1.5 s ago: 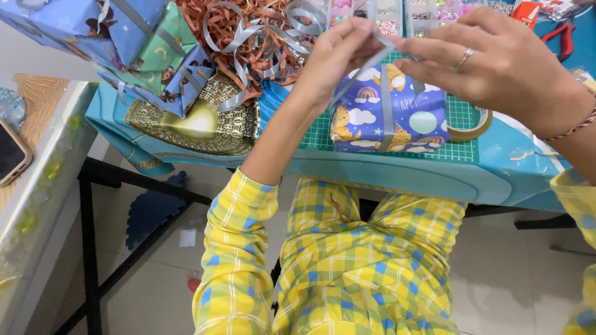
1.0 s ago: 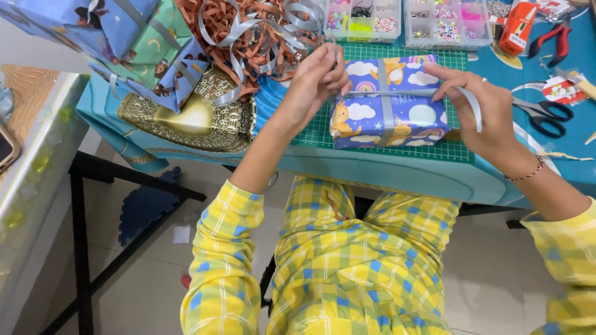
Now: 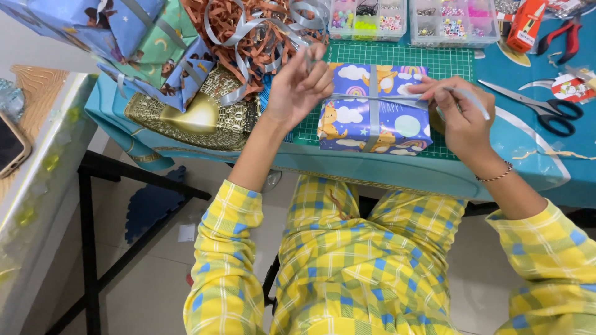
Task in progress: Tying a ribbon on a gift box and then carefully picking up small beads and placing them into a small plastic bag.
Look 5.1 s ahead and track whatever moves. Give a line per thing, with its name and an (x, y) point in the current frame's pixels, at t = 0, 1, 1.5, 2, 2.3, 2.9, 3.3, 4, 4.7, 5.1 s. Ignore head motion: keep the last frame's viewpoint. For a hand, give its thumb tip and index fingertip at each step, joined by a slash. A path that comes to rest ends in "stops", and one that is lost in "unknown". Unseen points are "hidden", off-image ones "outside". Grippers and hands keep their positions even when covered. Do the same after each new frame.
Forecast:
silver gift ribbon: (374, 99) (374, 97) (374, 96) (372, 100) (372, 102) (372, 102) (372, 103) (376, 94) (370, 87) (369, 96)
left hand: (304, 49)/(320, 63) (354, 99)/(345, 94) (358, 82)/(348, 83) (357, 93)/(353, 101) (357, 96)/(352, 102) (356, 102)/(348, 103) (351, 96)/(344, 95) (352, 80)/(336, 82) (365, 74)/(357, 89) (364, 91)/(365, 85)
right hand: (439, 89)/(421, 95) (431, 95)/(419, 98) (429, 95)/(420, 98) (492, 98)/(431, 119) (403, 115)/(405, 92) (399, 96)/(382, 105) (394, 102)/(391, 118) (390, 85)/(388, 100) (376, 90)/(378, 100) (380, 100)/(372, 101)

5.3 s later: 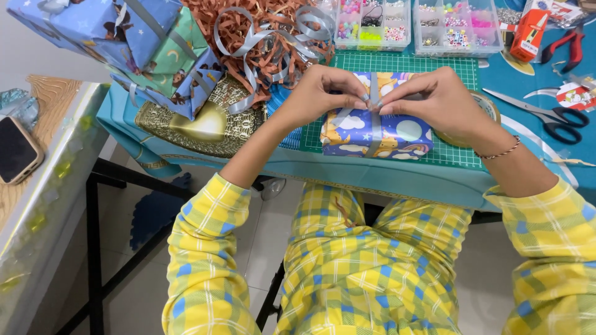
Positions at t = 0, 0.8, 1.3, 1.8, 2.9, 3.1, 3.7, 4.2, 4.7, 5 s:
silver gift ribbon: (374, 106) (375, 102) (378, 101) (378, 100) (377, 96) (377, 95) (378, 94) (376, 90) (377, 96) (377, 96)
left hand: (366, 104)/(369, 101) (372, 106)/(371, 103) (373, 109)/(373, 98) (376, 107)/(378, 96) (376, 103)/(383, 86) (377, 105)/(358, 70) (380, 98)/(357, 70) (377, 97)/(358, 69) (371, 92)/(355, 65) (371, 89)/(357, 64)
right hand: (383, 107)/(379, 106) (384, 106)/(378, 99) (390, 105)/(382, 95) (387, 103)/(376, 93) (390, 97)/(378, 86) (385, 89)/(380, 82) (384, 94)/(380, 86) (380, 89)/(379, 86) (390, 91)/(381, 86) (390, 91)/(384, 93)

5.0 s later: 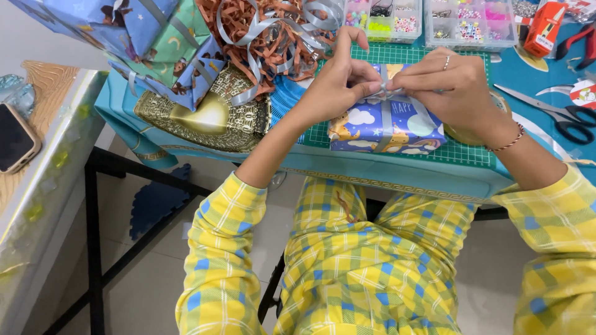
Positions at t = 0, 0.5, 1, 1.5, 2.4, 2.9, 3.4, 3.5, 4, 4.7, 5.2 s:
left hand: (380, 83)/(367, 55) (381, 79)/(372, 60) (373, 84)/(386, 72) (375, 84)/(377, 82) (367, 82)/(370, 78) (369, 81)/(368, 75) (321, 102)/(322, 67) (326, 122)/(322, 88) (344, 131)/(327, 92) (343, 150)/(333, 130) (344, 149)/(325, 137)
right hand: (400, 84)/(393, 87) (403, 89)/(387, 86) (386, 106)/(383, 87) (387, 94)/(385, 87) (393, 110)/(391, 106) (390, 107)/(415, 106) (471, 112)/(471, 74) (459, 132)/(453, 95) (449, 137)/(444, 93) (448, 109)/(447, 78) (446, 109)/(444, 79)

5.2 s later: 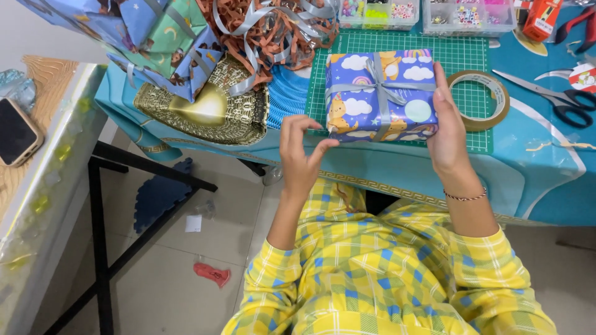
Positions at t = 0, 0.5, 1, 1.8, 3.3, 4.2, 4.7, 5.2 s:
left hand: (338, 138)/(319, 126) (326, 127)/(330, 132) (322, 76)/(323, 46) (327, 120)/(313, 49) (354, 145)/(332, 58) (324, 76)/(334, 43) (334, 81)/(334, 55) (318, 78)/(326, 48)
right hand: (436, 95)/(435, 65) (451, 86)/(437, 63) (458, 70)/(441, 44) (489, 90)/(472, 44) (431, 153)/(433, 94) (465, 71)/(442, 44) (452, 84)/(440, 50) (464, 82)/(443, 52)

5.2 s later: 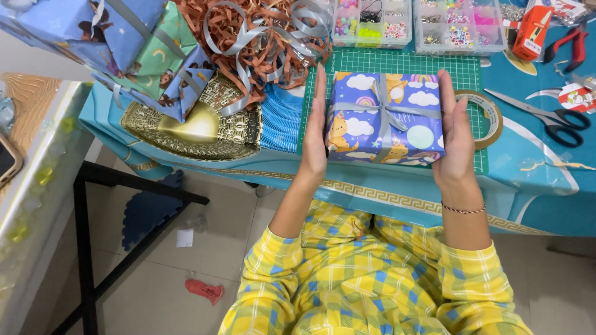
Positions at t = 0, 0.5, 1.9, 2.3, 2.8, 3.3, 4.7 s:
purple cloud-patterned gift box: (385, 117) (388, 123) (50, 2) (54, 2) (56, 31) (123, 104) (233, 76)
silver gift ribbon: (384, 108) (385, 117) outside outside (58, 20) (60, 95) (230, 70)
pile of brown shredded paper with ribbon curls: (255, 44) (255, 44) (255, 44) (255, 44) (255, 44) (250, 23) (233, 5)
left hand: (315, 100)/(322, 68) (350, 185)/(335, 84) outside (60, 10)/outside (67, 72)/outside (47, 165)/(35, 154) (289, 124)/(264, 100)
right hand: (464, 106)/(440, 73) (468, 102)/(431, 76) (453, 103)/(424, 81) (447, 104)/(422, 82) (419, 109)/(399, 101) (270, 63)/(244, 76) unknown

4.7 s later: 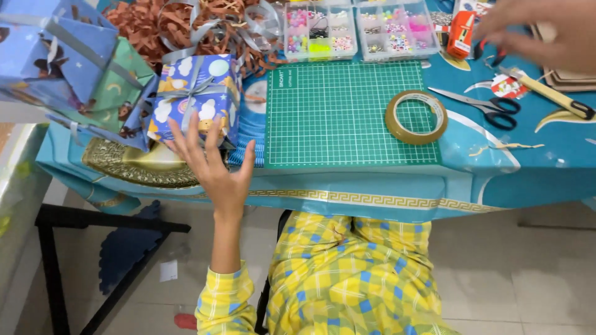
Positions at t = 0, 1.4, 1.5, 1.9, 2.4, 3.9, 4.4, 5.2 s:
small clear plastic bag: hidden hidden hidden hidden hidden (419, 57) (366, 77) (363, 58)
left hand: (256, 138)/(227, 119) (328, 171)/(319, 151) (325, 169)/(319, 151) (317, 158)/(318, 146) (317, 159)/(319, 147) (342, 130)/(339, 111) (379, 98)/(379, 61) (373, 68)/(351, 56)

